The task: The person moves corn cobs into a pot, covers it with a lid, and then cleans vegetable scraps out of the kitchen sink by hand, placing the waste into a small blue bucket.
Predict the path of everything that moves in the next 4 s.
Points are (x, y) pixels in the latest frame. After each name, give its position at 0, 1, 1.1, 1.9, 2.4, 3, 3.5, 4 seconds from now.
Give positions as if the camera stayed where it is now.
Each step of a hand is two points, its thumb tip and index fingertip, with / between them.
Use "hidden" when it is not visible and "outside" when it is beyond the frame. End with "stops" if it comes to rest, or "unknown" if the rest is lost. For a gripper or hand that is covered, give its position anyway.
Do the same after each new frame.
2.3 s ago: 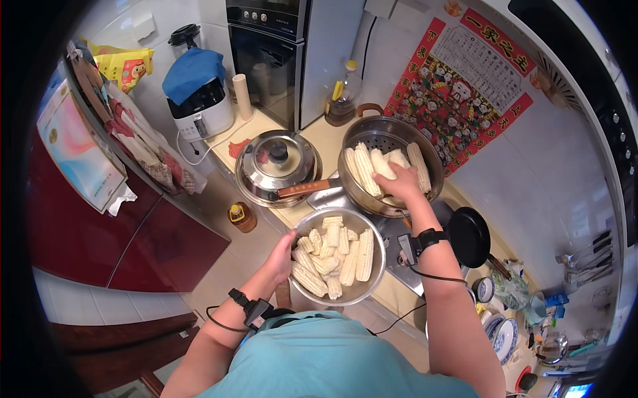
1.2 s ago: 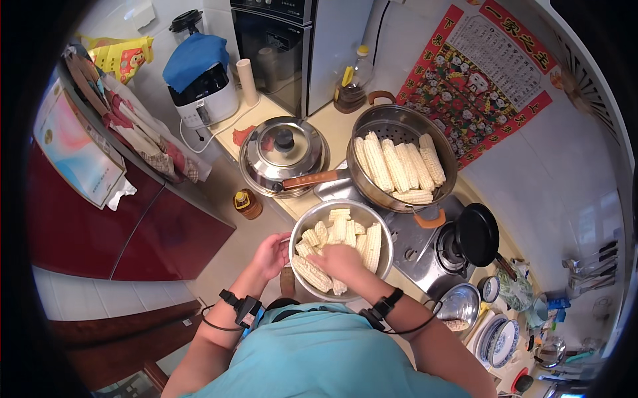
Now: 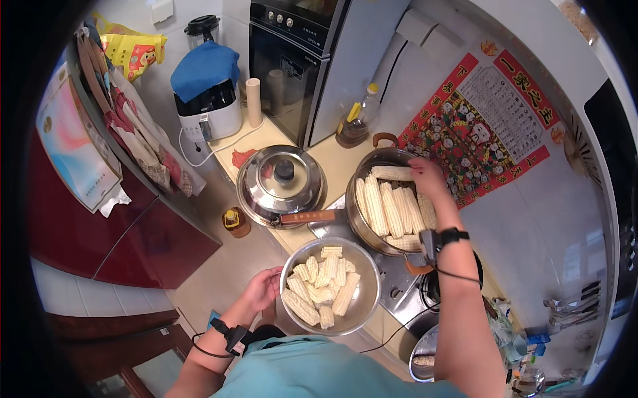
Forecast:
white corn cob: (346, 294) (380, 276) (388, 262) (389, 177) (396, 181) stops
white corn cob: (300, 306) (300, 306) (300, 306) (300, 306) (300, 306) (300, 306) (294, 302) (298, 291)
right hand: (415, 171)/(412, 165) (375, 288)/(374, 256) (386, 274)/(385, 241) (401, 183)/(399, 174) (414, 189)/(413, 180) (344, 269)/(341, 260) (293, 311)/(291, 291) (294, 303)/(298, 281)

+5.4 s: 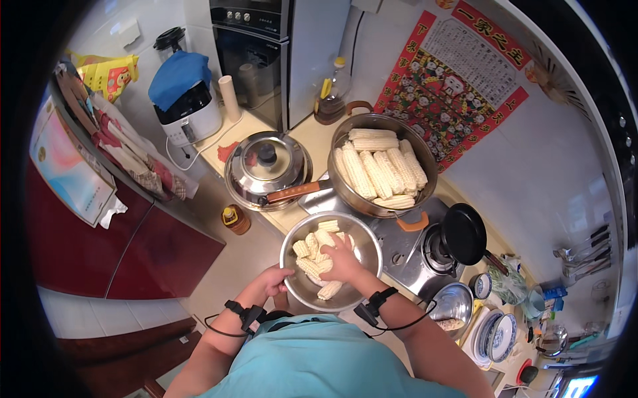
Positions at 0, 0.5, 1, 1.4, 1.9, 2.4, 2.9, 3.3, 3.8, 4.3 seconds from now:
handful of short corn pieces: (329, 242) (335, 200) (353, 138) stops
handful of short corn pieces: hidden (309, 256) (309, 256) (309, 256) (307, 254) (306, 254) (344, 216) (369, 138) (384, 141) (384, 141)
right hand: (324, 274)/(323, 254) (332, 229)/(338, 210) (361, 143)/(363, 138) (337, 203)/(338, 198) (303, 272)/(297, 243) (307, 272)/(296, 245) (338, 236)/(339, 195) (374, 149)/(384, 123) (414, 150)/(412, 137) (340, 255)/(332, 249)

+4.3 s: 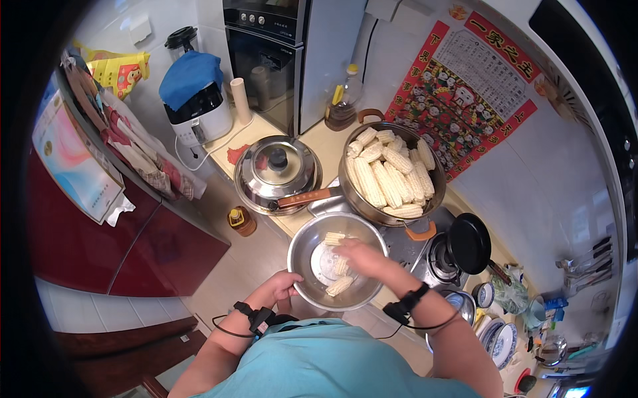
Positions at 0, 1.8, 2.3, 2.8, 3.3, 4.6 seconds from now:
short white corn piece: (342, 264) (373, 163) (373, 163) (373, 163) hidden hidden
short white corn piece: (334, 239) (328, 242) (379, 174) hidden hidden hidden
short tapered corn piece: (339, 286) (339, 286) (339, 286) (328, 277) (381, 178) hidden
right hand: (347, 261)/(339, 255) (335, 245)/(330, 233) (376, 186)/(388, 170) (340, 276)/(332, 264) (379, 192)/(388, 173) (413, 268)/(424, 258)

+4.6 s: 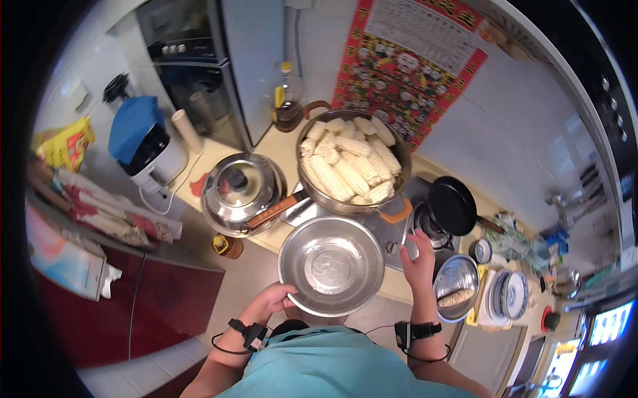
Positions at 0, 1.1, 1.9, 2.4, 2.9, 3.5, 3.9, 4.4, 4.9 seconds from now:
stainless steel basin: (331, 267) (430, 313) (448, 310) (447, 304) (461, 326) (465, 326) (466, 306) (465, 313) (468, 311)
domed steel lid with black knob: (242, 191) (245, 189) (212, 181) (240, 168) (373, 168) (366, 157) (365, 157) (359, 153) (359, 153)
silver stove knob: (392, 247) (392, 247) (392, 247) (392, 247) (392, 247) (392, 247) (392, 247) (392, 247) (363, 232)
left hand: (296, 290)/(301, 285) (238, 186)/(227, 174) (219, 180)/(216, 169) (219, 133)/(209, 114) (372, 138)/(378, 124) (367, 127)/(360, 97) (373, 124)/(360, 98) (314, 187)/(309, 185) (360, 230)/(349, 231)
right hand: (403, 249)/(411, 236) (448, 351)/(447, 346) (457, 351)/(457, 347) (457, 344)/(455, 341) (460, 366)/(456, 363) (462, 367)/(458, 365) (467, 348)/(462, 347) (465, 352)/(461, 351) (471, 352)/(466, 351)

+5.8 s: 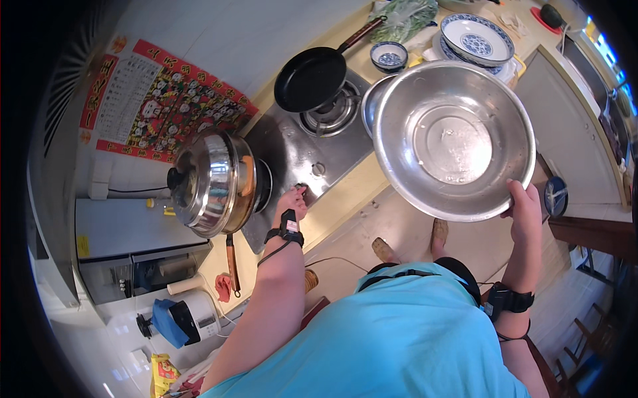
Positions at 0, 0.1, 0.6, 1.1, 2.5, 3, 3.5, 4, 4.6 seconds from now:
stainless steel basin: (454, 140) (453, 144) (454, 154) (448, 155) (450, 160) (443, 161) (447, 162) (470, 171) (571, 151)
left hand: (295, 185)/(302, 188) (296, 186)/(301, 187) (290, 187)/(298, 189) (285, 189)/(294, 191) (280, 193)/(289, 194) (279, 194)/(289, 196) (283, 200)/(293, 205) (341, 198)/(347, 211) (510, 134)/(515, 161)
right hand: (512, 180)/(506, 183) (510, 183)/(503, 186) (509, 191)/(501, 193) (502, 187)/(495, 189) (498, 187)/(490, 187) (492, 189)/(484, 189) (497, 190)/(490, 189) (516, 204)/(508, 205) (589, 196)/(582, 199)

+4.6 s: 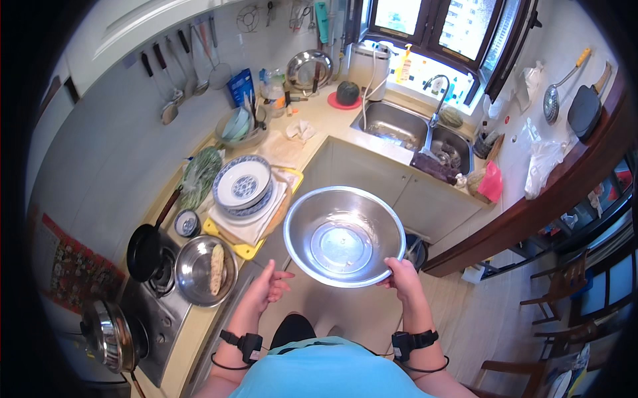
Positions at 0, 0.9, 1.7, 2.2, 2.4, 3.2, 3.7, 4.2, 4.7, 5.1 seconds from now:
stainless steel basin: (344, 237) (390, 133) (390, 125) (396, 122) (393, 123) (399, 124) (412, 135) (416, 141) (408, 144) (397, 136)
left hand: (268, 261)/(289, 276) (371, 145)/(370, 148) (377, 132)/(377, 136) (385, 131)/(387, 134) (385, 132)/(387, 136) (383, 132)/(381, 135) (398, 127)/(398, 130) (418, 126)/(419, 129) (401, 133)/(398, 139) (381, 112)/(378, 118)
right hand: (386, 260)/(380, 267) (441, 146)/(436, 149) (424, 136)/(422, 136) (414, 109)/(409, 113) (410, 114)/(408, 118) (418, 140)/(418, 145) (423, 141)/(430, 138) (426, 143)/(434, 141) (421, 145)/(421, 149) (417, 157)/(413, 161)

